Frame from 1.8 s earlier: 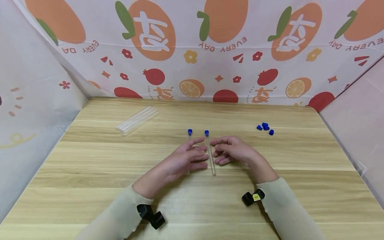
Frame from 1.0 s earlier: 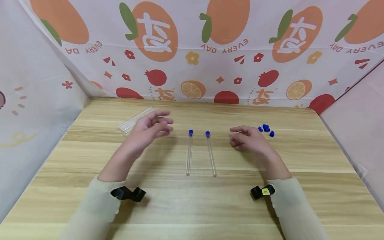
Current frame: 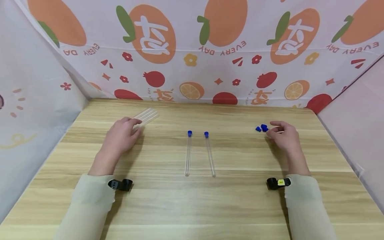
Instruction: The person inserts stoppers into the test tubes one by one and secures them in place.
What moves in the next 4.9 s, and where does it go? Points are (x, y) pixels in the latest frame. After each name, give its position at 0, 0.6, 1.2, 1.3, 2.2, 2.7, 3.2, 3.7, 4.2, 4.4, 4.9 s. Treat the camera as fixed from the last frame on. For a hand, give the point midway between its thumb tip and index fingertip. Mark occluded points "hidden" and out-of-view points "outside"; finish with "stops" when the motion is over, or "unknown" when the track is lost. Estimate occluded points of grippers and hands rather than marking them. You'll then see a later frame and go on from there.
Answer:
clear test tube: (143, 124) (143, 124) (145, 125) (145, 124) (146, 130) (168, 128) (193, 140) (207, 150) (208, 151) (207, 152) (206, 155)
blue stopper: hidden (271, 132) (271, 132) (271, 132) (269, 127) (258, 118) (239, 120) (232, 122) (225, 126) (225, 126) (223, 130)
left hand: (129, 126) (132, 128) (134, 128) (134, 128) (133, 130) (159, 131) (179, 142) (194, 150) (194, 153) stops
right hand: (260, 127) (261, 130) (260, 132) (260, 131) (258, 126) (246, 116) (227, 119) (219, 121) (212, 125) stops

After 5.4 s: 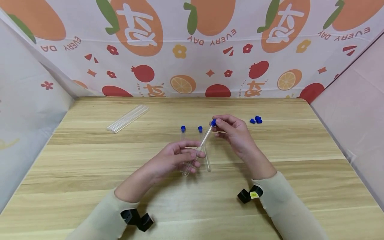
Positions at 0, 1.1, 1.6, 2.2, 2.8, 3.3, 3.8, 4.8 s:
clear test tube: (200, 149) (198, 153) (197, 153) (195, 153) (196, 155) (195, 157) (196, 156) (199, 158)
blue stopper: (214, 123) (210, 124) (209, 126) (209, 126) (209, 127) (209, 130) (210, 131) (211, 132)
right hand: (205, 119) (201, 123) (201, 124) (201, 125) (202, 128) (202, 131) (204, 131) (206, 133)

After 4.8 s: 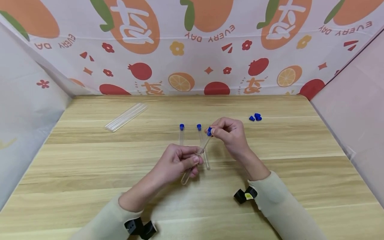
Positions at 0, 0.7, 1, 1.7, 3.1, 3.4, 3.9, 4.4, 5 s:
clear test tube: (197, 158) (201, 148) (201, 148) (201, 149) (199, 146) (198, 143) (209, 145) (216, 145) (218, 145)
blue stopper: (209, 131) (213, 121) (214, 119) (212, 122) (208, 118) (201, 116) (208, 119) (216, 120) (216, 122)
left hand: (191, 155) (193, 145) (193, 150) (193, 152) (190, 141) (190, 140) (198, 141) (202, 133) (204, 133)
right hand: (204, 132) (204, 119) (205, 117) (203, 120) (197, 118) (194, 129) (198, 132) (206, 132) (206, 133)

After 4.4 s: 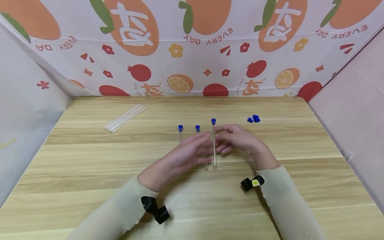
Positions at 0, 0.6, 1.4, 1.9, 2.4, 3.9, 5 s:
blue stopper: (214, 121) (214, 123) (210, 126) (206, 126) stops
clear test tube: (128, 119) (128, 119) (128, 119) (128, 119) (128, 119) (131, 122) (148, 114)
blue stopper: (250, 120) (250, 120) (250, 120) (250, 120) hidden (250, 119) (240, 112)
left hand: (200, 134) (202, 134) (202, 137) (196, 134) (159, 118) (119, 124) (138, 119)
right hand: (204, 133) (204, 135) (203, 134) (206, 133) (229, 117) (241, 118) (230, 112)

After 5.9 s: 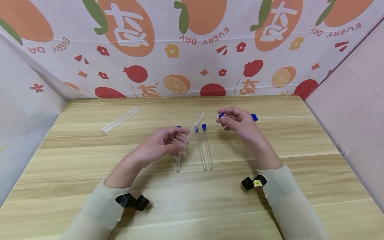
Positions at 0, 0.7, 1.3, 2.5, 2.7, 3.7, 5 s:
clear test tube: (190, 135) (196, 147) (197, 151) (196, 146) stops
blue stopper: (221, 117) (213, 121) (211, 123) stops
left hand: (176, 140) (189, 151) (191, 155) (189, 147) (188, 147) (188, 151) (188, 150)
right hand: (210, 114) (204, 118) (201, 119) stops

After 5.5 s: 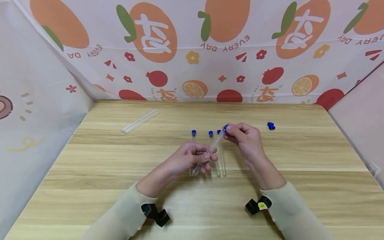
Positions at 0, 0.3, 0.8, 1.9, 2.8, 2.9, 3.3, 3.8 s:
blue stopper: (226, 128) (225, 131) (226, 131) (229, 126) (227, 126) (227, 124) (219, 120) (215, 122)
left hand: (203, 155) (203, 157) (203, 156) (206, 155) (207, 154) (208, 152) (206, 146) (208, 144)
right hand: (218, 129) (218, 132) (219, 133) (221, 124) (217, 123) (217, 123) (213, 126) (210, 134)

